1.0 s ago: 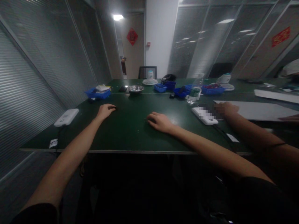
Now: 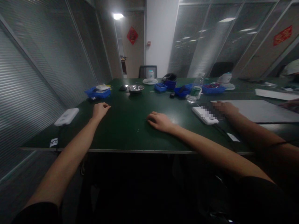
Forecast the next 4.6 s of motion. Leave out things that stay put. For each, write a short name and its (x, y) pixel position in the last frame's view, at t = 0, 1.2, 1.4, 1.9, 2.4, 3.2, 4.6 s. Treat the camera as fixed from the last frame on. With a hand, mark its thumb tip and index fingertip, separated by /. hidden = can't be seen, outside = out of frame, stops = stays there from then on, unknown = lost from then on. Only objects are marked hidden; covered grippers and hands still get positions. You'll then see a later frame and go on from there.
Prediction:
small black cap: (108, 107) (108, 107) (109, 107) (111, 107) (140, 119) (143, 120) (132, 112)
left hand: (110, 107)/(110, 107) (108, 107)/(110, 106) (108, 108)/(110, 106) (111, 108)/(112, 107) (140, 120)/(142, 118) (142, 121)/(144, 120) (132, 114)/(134, 112)

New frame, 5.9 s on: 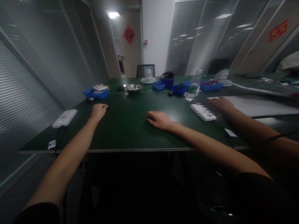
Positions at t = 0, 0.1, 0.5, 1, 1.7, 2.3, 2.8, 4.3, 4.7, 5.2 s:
small black cap: (107, 107) (106, 107) (107, 107) (117, 109) (141, 119) (142, 119) (142, 118) (101, 107) stops
left hand: (108, 107)/(108, 106) (107, 107)/(106, 106) (106, 107)/(106, 106) (118, 110)/(118, 108) (139, 119)/(142, 118) (140, 120)/(143, 119) (141, 120)/(144, 117) (100, 104)/(101, 103) (103, 106)/(103, 105) (104, 108)/(103, 106)

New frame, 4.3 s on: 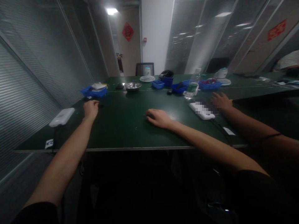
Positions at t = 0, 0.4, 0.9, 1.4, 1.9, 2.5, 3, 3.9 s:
small black cap: (100, 106) (100, 105) (102, 106) (101, 106) (101, 106) (106, 107) (137, 116) (141, 118)
left hand: (98, 103)/(99, 102) (101, 105)/(101, 104) (102, 106)/(102, 105) (101, 106)/(101, 104) (101, 106)/(101, 106) (107, 107)/(106, 106) (136, 117)/(139, 116) (139, 119)/(142, 117)

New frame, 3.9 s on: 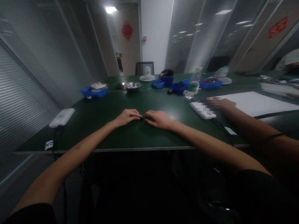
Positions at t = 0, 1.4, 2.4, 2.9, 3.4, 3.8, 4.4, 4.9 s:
small black cap: (142, 118) (102, 106) (136, 115) (141, 118) (141, 118) (122, 109) (104, 106) (105, 106)
left hand: (139, 119)/(143, 117) (103, 107)/(102, 105) (134, 116)/(137, 114) (140, 120)/(143, 118) (140, 120)/(142, 118) (122, 110)/(124, 108) (104, 107)/(105, 104) (106, 106)/(107, 105)

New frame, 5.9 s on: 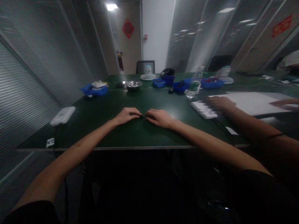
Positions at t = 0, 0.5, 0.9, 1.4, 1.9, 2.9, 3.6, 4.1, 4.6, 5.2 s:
small black cap: (141, 116) (142, 117) (143, 116) (141, 115) (128, 107) (96, 104) (95, 104) (95, 104) (105, 105) (140, 116)
left hand: (140, 117)/(143, 116) (141, 118)/(144, 116) (141, 118)/(144, 115) (139, 116)/(144, 114) (128, 109)/(130, 104) (96, 106)/(96, 103) (95, 106)/(96, 103) (96, 106)/(95, 103) (106, 105)/(106, 105) (138, 117)/(141, 115)

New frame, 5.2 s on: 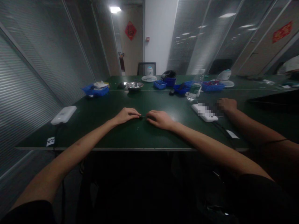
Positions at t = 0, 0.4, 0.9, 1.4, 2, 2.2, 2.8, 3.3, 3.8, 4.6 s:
small black cap: (141, 117) (141, 117) (142, 117) (142, 116) (124, 108) (115, 106) (118, 107) (141, 116) (143, 117) (120, 107)
left hand: (138, 118)/(141, 116) (139, 117)/(142, 116) (140, 118)/(143, 118) (140, 118)/(144, 114) (123, 109)/(125, 107) (114, 106)/(116, 105) (119, 108)/(120, 106) (139, 117)/(143, 116) (141, 119)/(145, 116) (119, 108)/(121, 106)

